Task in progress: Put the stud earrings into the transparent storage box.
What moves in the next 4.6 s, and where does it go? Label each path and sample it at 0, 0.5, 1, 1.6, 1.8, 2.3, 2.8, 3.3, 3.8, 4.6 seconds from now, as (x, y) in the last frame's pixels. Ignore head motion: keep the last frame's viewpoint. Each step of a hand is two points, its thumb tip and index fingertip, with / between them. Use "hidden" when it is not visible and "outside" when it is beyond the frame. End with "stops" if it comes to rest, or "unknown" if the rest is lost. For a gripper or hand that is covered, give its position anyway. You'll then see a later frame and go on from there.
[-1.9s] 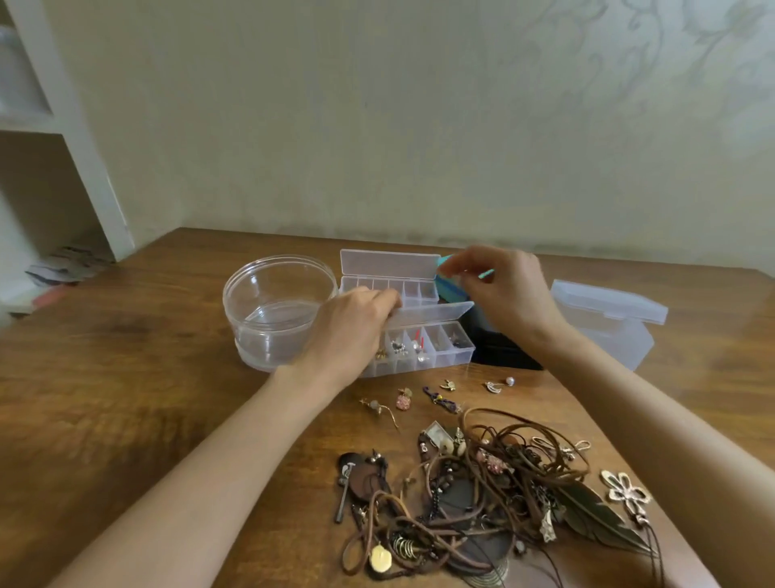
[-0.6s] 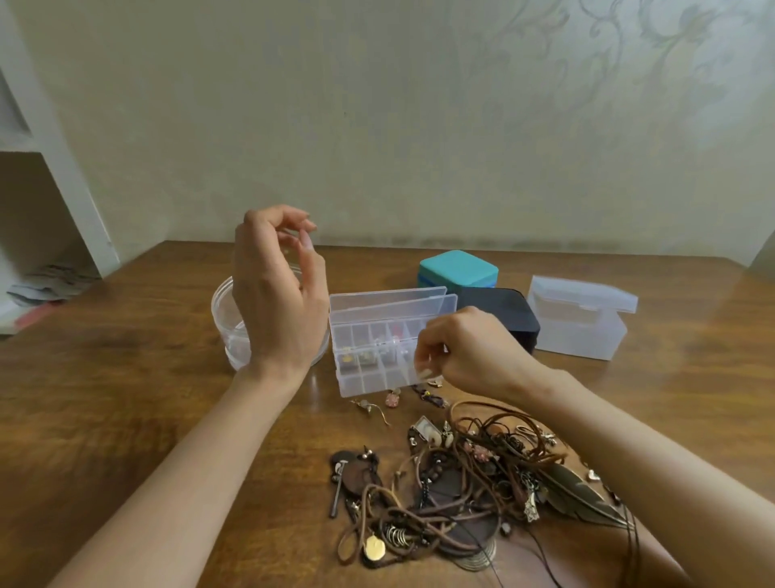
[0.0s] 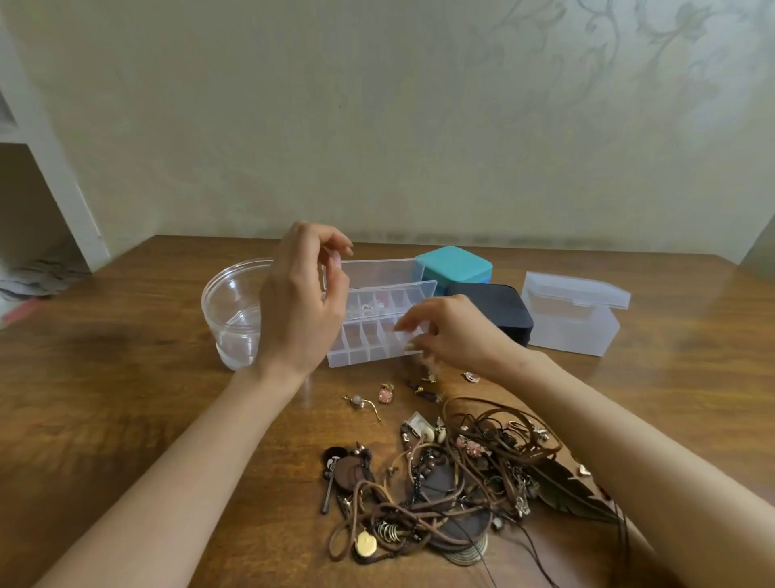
clear compartment box, initially empty: (378, 335) (400, 327) stops
tangled bunch of cord necklaces: (448, 483) (448, 483) (462, 479) (454, 488) (451, 487) (457, 482) (467, 488) stops
left hand: (333, 251)/(340, 242) (372, 339)/(387, 363) (493, 432)/(499, 399) (427, 493)/(455, 431) (468, 424)/(458, 404) (420, 434)/(424, 417) (435, 430)/(425, 422) (426, 414)/(420, 410) (418, 359)/(415, 355) (441, 371)/(436, 370)
right hand: (408, 339)/(392, 325) (514, 359)/(504, 355) (540, 413)/(536, 400) (545, 421)/(546, 412) (531, 406)/(531, 394) (506, 408)/(497, 391) (511, 433)/(504, 425) (446, 428)/(441, 420) (421, 421)/(426, 416) (459, 380)/(461, 379)

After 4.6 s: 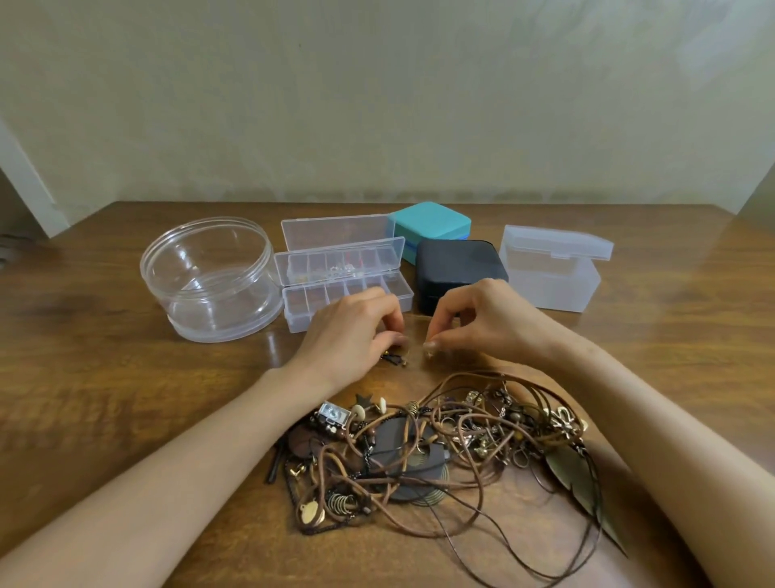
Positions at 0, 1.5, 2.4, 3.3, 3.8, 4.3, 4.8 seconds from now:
small gold stud earring: hidden (435, 284) hidden (397, 297) stops
left hand: (408, 333)/(400, 331) (404, 286)/(396, 287) (354, 284)/(356, 283) (366, 277)/(350, 284) (421, 454)/(427, 410) (393, 454)/(369, 430) (409, 448)/(417, 415)
right hand: (425, 342)/(427, 341) (444, 293)/(439, 293) (404, 253)/(399, 242) (443, 291)/(434, 290) (471, 409)/(459, 391) (506, 371)/(473, 371) (417, 382)/(423, 376)

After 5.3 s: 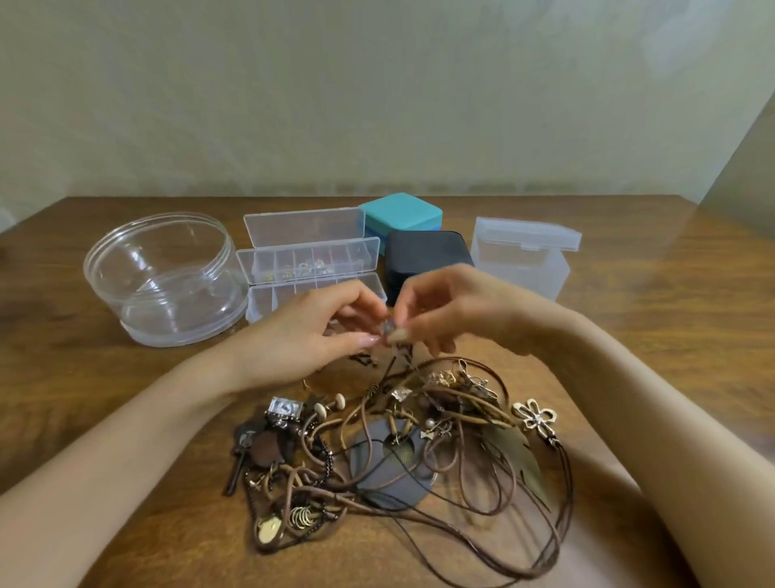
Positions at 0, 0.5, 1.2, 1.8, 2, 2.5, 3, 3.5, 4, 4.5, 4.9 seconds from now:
dark cat earring with gold bead: (390, 329) (406, 273) (409, 266) (404, 271) (397, 274) (422, 336) (413, 316) (414, 323) (394, 285) (399, 289) (400, 308)
left hand: (382, 340)/(396, 320) (405, 338)/(415, 332) (390, 306)/(401, 316) (393, 304)/(401, 304) (382, 300)/(386, 304) (397, 340)/(397, 344) (389, 320)/(387, 321) (390, 325)/(386, 325) (377, 291)/(379, 295) (380, 299)/(382, 299) (383, 299)/(385, 311)
right hand: (396, 345)/(397, 336) (408, 281)/(412, 281) (414, 272)/(420, 275) (410, 275)/(407, 279) (428, 276)/(399, 265) (418, 269)/(414, 256) (440, 268)/(425, 261) (449, 240)/(428, 233) (407, 270)/(408, 260) (416, 277)/(413, 280) (402, 306)/(408, 300)

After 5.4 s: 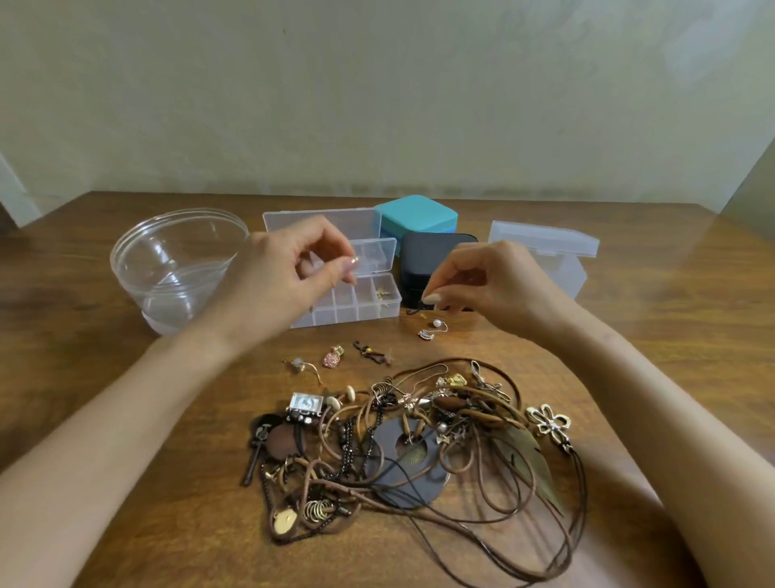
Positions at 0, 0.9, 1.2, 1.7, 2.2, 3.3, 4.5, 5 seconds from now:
dark cat earring with gold bead: (372, 354) (375, 343) (372, 301) (381, 315) (373, 300) hidden (354, 283) (337, 288)
dark cat earring with gold bead: (420, 312) (419, 318) (403, 307) (394, 311) (394, 303) hidden (409, 293) (396, 303)
left hand: (359, 265)/(358, 263) (396, 331)/(388, 326) (377, 286)/(391, 292) (386, 285)/(399, 286) (389, 277)/(396, 280) (387, 281)/(393, 276) (359, 263)/(369, 267) (334, 264)/(336, 258)
right hand: (427, 294)/(425, 293) (415, 296)/(416, 297) (420, 291)/(411, 286) (393, 292)/(396, 282) (396, 284)/(394, 269) (402, 284)/(400, 273) (422, 274)/(413, 272) (413, 284)/(410, 282)

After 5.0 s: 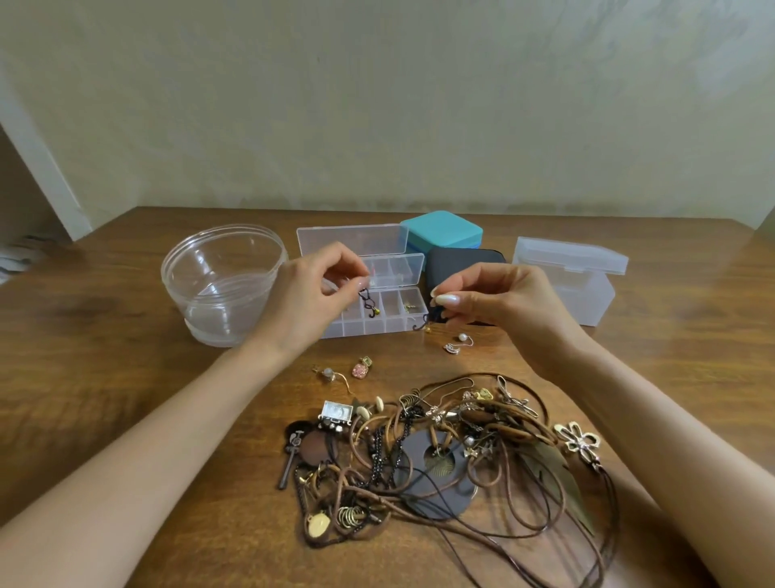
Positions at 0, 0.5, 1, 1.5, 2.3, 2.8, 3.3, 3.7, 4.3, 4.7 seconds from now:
dark cat earring with gold bead: (368, 302) (393, 305) (391, 311) stops
dark cat earring with gold bead: (426, 318) (428, 314) (430, 304) (393, 298) (394, 281) (394, 311) stops
pink flower earring: (361, 367) (361, 367) (361, 367) (361, 367) (361, 367) (361, 367) (361, 367) (362, 366) (397, 353) (397, 353)
gold dangle earring with gray bead: (332, 377) (332, 377) (332, 377) (332, 377) (332, 377) (332, 377) (332, 377) (339, 383) (363, 387) (363, 387)
left hand: (366, 279)/(367, 273) (391, 287)/(392, 287) (370, 289)/(374, 279) (373, 299)/(378, 297) (364, 312)/(384, 291) (355, 298)/(375, 292) (377, 311)/(381, 312) (372, 375)/(348, 355) (386, 326)/(375, 323) (446, 438)/(450, 398)
right hand: (442, 300)/(440, 297) (444, 305)/(438, 298) (442, 299)/(437, 286) (407, 289)/(397, 283) (411, 276)/(404, 271) (411, 306)/(390, 293) (474, 308)/(460, 304) (460, 342)/(456, 330) (444, 342)/(444, 331) (476, 434)/(457, 425)

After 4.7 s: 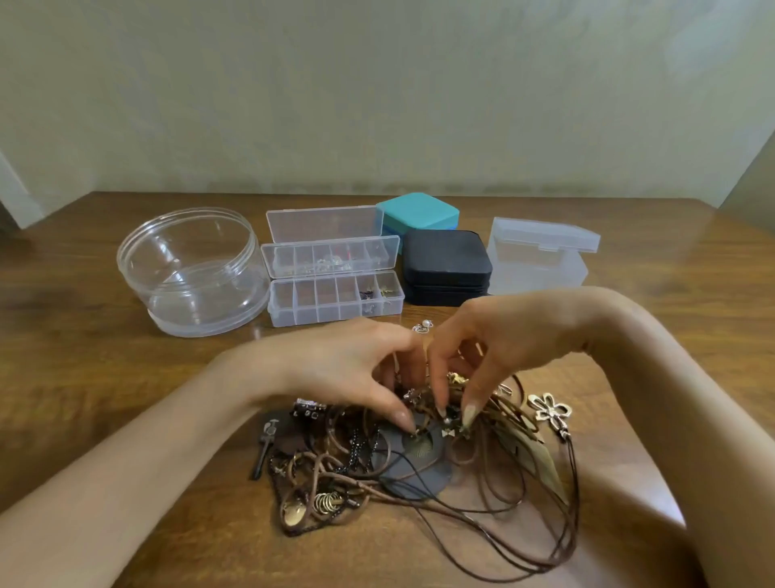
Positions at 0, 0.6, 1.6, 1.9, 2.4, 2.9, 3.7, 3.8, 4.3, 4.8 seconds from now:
tangled bunch of cord necklaces: (408, 449) (408, 445) (405, 440) (410, 427) (411, 426) (410, 425) (411, 432) stops
pearl earring with fan charm: hidden hidden (446, 381) (446, 351) (439, 346) (425, 341) hidden hidden hidden (370, 349)
left hand: (425, 420)/(428, 380) (417, 435)/(429, 378) (429, 428)/(435, 403) (438, 370)/(446, 348) (437, 361)/(446, 348) (435, 325)/(428, 336) (431, 291)/(439, 260) (433, 300)/(431, 278) (396, 254)/(400, 278) (391, 295)/(393, 297)
right hand: (454, 413)/(436, 406) (448, 411)/(441, 393) (450, 361)/(450, 357) (446, 334)/(447, 328) (443, 325)/(443, 320) (437, 328)/(425, 334) (434, 265)/(439, 269) (430, 274)/(430, 279) (421, 292)/(414, 295) (421, 317)/(420, 314)

